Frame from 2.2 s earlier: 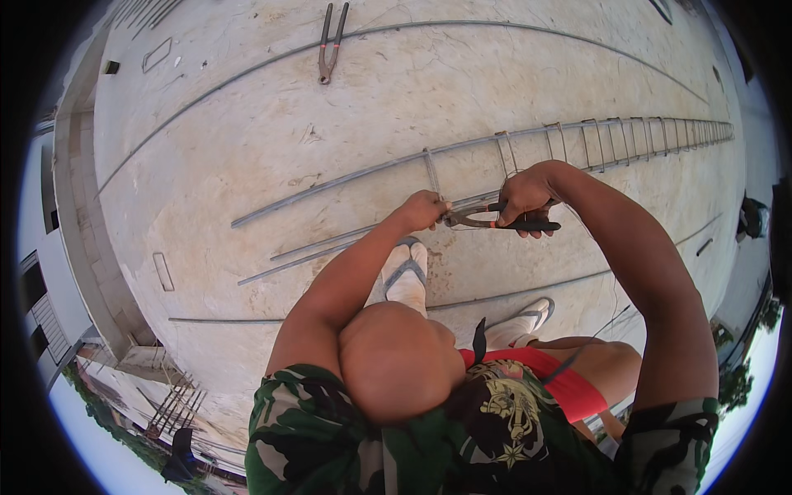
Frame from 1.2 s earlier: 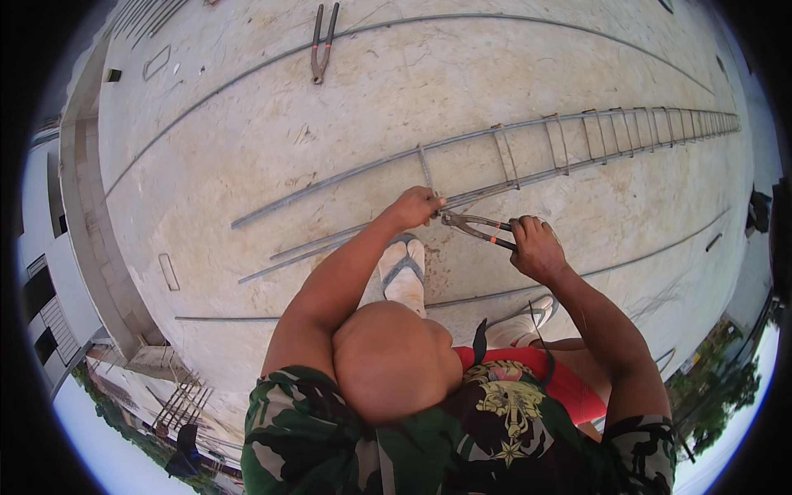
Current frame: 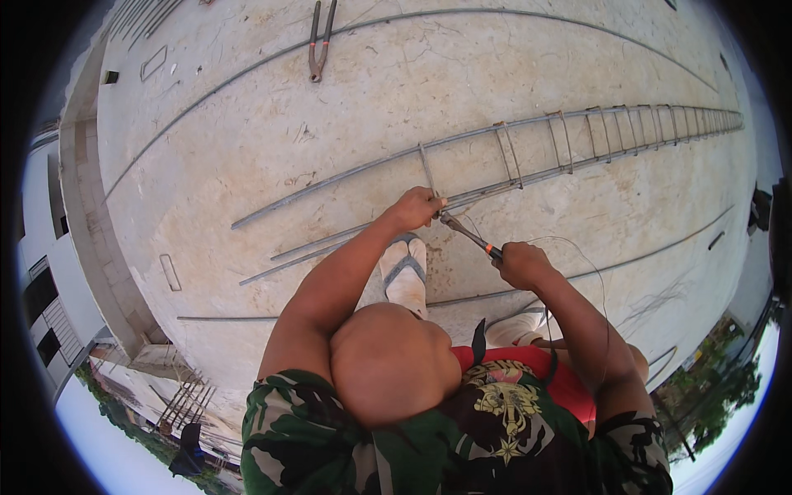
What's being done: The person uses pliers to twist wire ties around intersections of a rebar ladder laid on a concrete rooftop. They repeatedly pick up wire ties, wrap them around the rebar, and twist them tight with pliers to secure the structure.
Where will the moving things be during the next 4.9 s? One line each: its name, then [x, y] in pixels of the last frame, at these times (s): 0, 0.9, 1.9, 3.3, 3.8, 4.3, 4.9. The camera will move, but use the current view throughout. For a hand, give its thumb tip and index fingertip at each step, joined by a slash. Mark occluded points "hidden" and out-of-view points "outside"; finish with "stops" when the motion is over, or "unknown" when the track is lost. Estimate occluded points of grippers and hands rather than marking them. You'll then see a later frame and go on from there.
pliers with black and orange handles: [483, 245] [496, 216] [466, 262] [492, 250] [505, 220] [503, 226] [484, 262]
long thin tie wire: [582, 251] [600, 242] hidden [551, 232] [570, 221] [586, 212] hidden
left hand: [447, 201]/[434, 214] [449, 200]/[437, 212] [446, 200]/[435, 210] [488, 253]/[505, 233] [491, 229]/[499, 215] [497, 232]/[503, 215] [482, 260]/[490, 250]
right hand: [500, 266]/[509, 267] [519, 214]/[521, 208] [464, 283]/[468, 290] [500, 257]/[504, 269] [543, 229]/[549, 190] [524, 223]/[525, 216] [489, 278]/[493, 286]

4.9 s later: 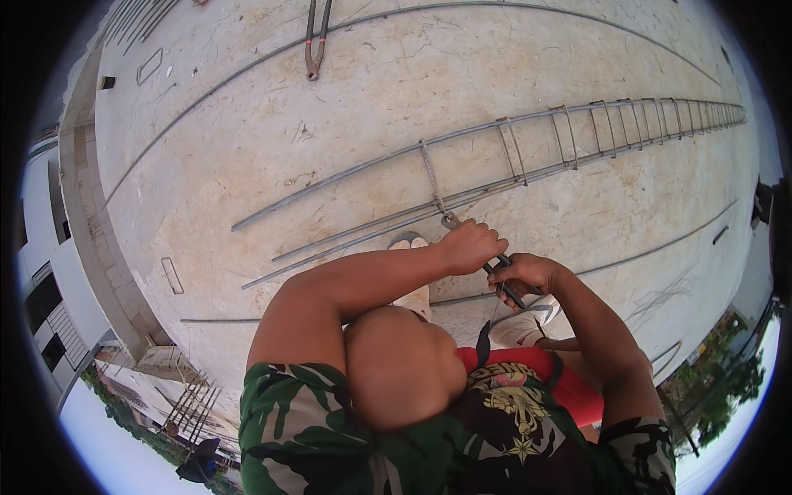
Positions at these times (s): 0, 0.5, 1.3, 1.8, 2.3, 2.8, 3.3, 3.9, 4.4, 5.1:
pliers with black and orange handles: [488, 261] [508, 231] [495, 223] [472, 254] [485, 254] [499, 247] [497, 250] [508, 226] [491, 262] [488, 268]
left hand: [486, 259]/[493, 249] [493, 236]/[499, 225] [451, 198]/[439, 208] [451, 199]/[437, 209] [447, 203]/[432, 204] [496, 248]/[512, 224] [495, 246]/[503, 231] [492, 230]/[498, 221] [483, 259]/[492, 252] [487, 262]/[494, 254]
right hand: [493, 278]/[497, 286] [519, 247]/[530, 208] [519, 233]/[516, 219] [475, 275]/[483, 286] [488, 268]/[486, 283] [504, 253]/[509, 258] [507, 257]/[513, 252] [527, 229]/[527, 220] [506, 284]/[500, 284] [494, 286]/[495, 300]

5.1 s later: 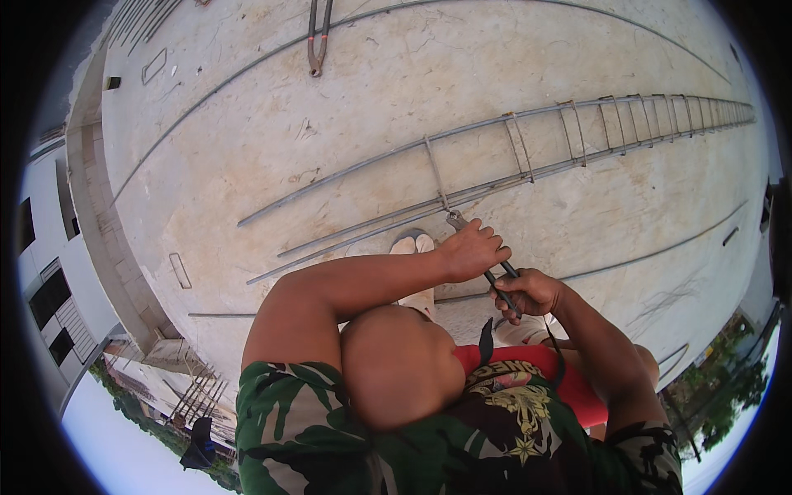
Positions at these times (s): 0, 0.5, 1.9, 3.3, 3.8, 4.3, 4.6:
pliers with black and orange handles: [493, 266] [507, 259] [493, 116] [531, 216] stops
long thin tie wire: hidden hidden [602, 225] [643, 202] [589, 150] [505, 163] [493, 173]
left hand: [491, 261]/[498, 253] [489, 257]/[503, 246] [513, 134]/[499, 87] [548, 143]/[550, 126] [561, 119]/[555, 112] [408, 154]/[406, 140] [405, 154]/[402, 146]
right hand: [497, 286]/[498, 299] [525, 287]/[521, 291] [635, 246]/[634, 241] [715, 224]/[711, 222] [584, 190]/[593, 146] [560, 177]/[557, 176] [536, 197]/[534, 198]

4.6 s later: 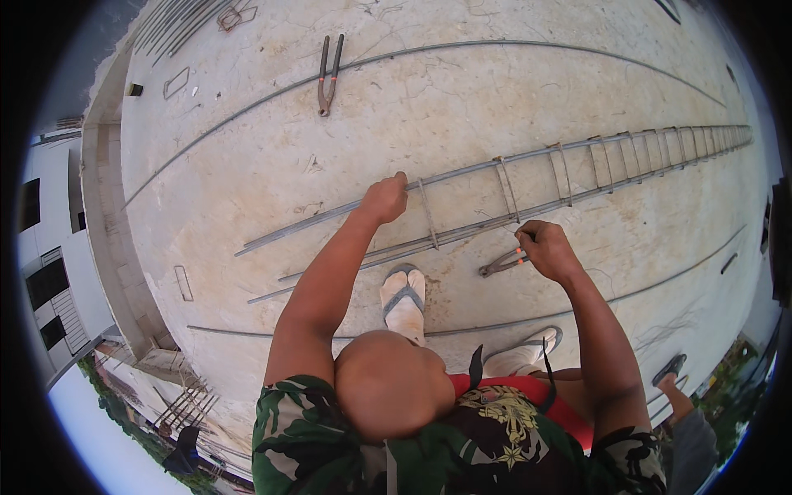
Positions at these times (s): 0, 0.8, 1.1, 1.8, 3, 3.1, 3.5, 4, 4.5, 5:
long thin tie wire: [483, 213] [464, 213] [448, 187] [425, 190] stops
left hand: [402, 193]/[401, 185] [425, 180]/[422, 178] [426, 180]/[422, 180] [423, 171]/[419, 178] [422, 169]/[420, 173] [423, 168]/[420, 172] [421, 177]/[422, 177] [416, 181]/[421, 183] [423, 193]/[419, 187] [418, 194]/[414, 180]
right hand: [521, 236]/[520, 237] [483, 234]/[483, 233] [458, 203]/[452, 203] [424, 191]/[424, 196] [423, 187]/[424, 196] [423, 188]/[424, 198] [424, 188]/[426, 197] [422, 189]/[424, 200] stops

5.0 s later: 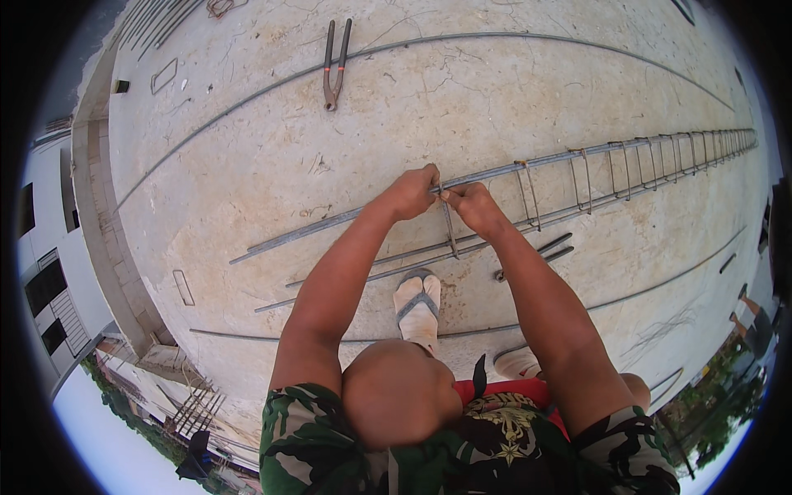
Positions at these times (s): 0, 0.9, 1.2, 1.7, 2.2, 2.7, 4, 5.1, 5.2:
pliers with black and orange handles: [541, 256] [541, 256] [541, 256] [541, 256] [541, 256] [541, 256] [531, 260] [503, 162] [502, 160]
long thin tie wire: [441, 191] [439, 189] [437, 187] [434, 186] [427, 187] [547, 66] [442, 93] [463, 90] [465, 89]
left hand: [436, 197]/[432, 182] [433, 183]/[423, 171] [430, 180]/[426, 179] [429, 173]/[427, 175] [428, 177]/[427, 170] [434, 175]/[428, 165] [432, 166]/[425, 168] [443, 194]/[441, 177] [444, 195]/[442, 178]
right hand: [444, 195]/[447, 207] [439, 192]/[446, 204] [439, 192]/[446, 203] [435, 194]/[441, 204] [433, 201]/[435, 205] [449, 180]/[457, 180] [542, 258]/[539, 243] [517, 165]/[504, 150] [513, 162]/[499, 147]

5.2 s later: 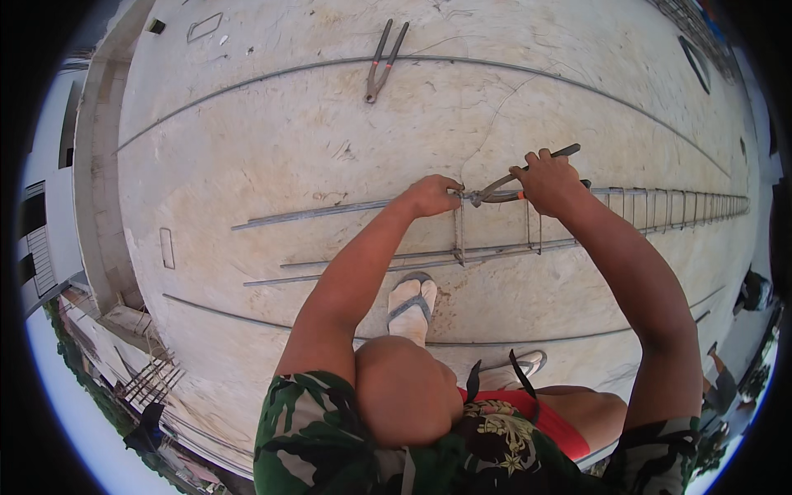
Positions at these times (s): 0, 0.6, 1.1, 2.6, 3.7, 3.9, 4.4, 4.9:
pliers with black and orange handles: [520, 183] [501, 164] [505, 145] [510, 157] [511, 165] [512, 161] [514, 168] [524, 166]
long thin tie wire: [497, 114] [506, 106] [575, 106] [628, 115] [607, 104] [609, 114] [615, 138] [619, 160]
left hand: [459, 205]/[457, 190] [463, 211]/[458, 194] [517, 175]/[511, 162] [526, 179]/[511, 176] [529, 183]/[511, 166] [526, 182]/[514, 178] [533, 186]/[521, 173] [531, 199]/[521, 170]
right hand: [530, 187]/[519, 171] [517, 163]/[510, 159] [494, 152]/[499, 149] [529, 155]/[531, 148] [535, 165]/[537, 159] [533, 164]/[536, 155] [537, 176]/[536, 165] [543, 176]/[549, 166]

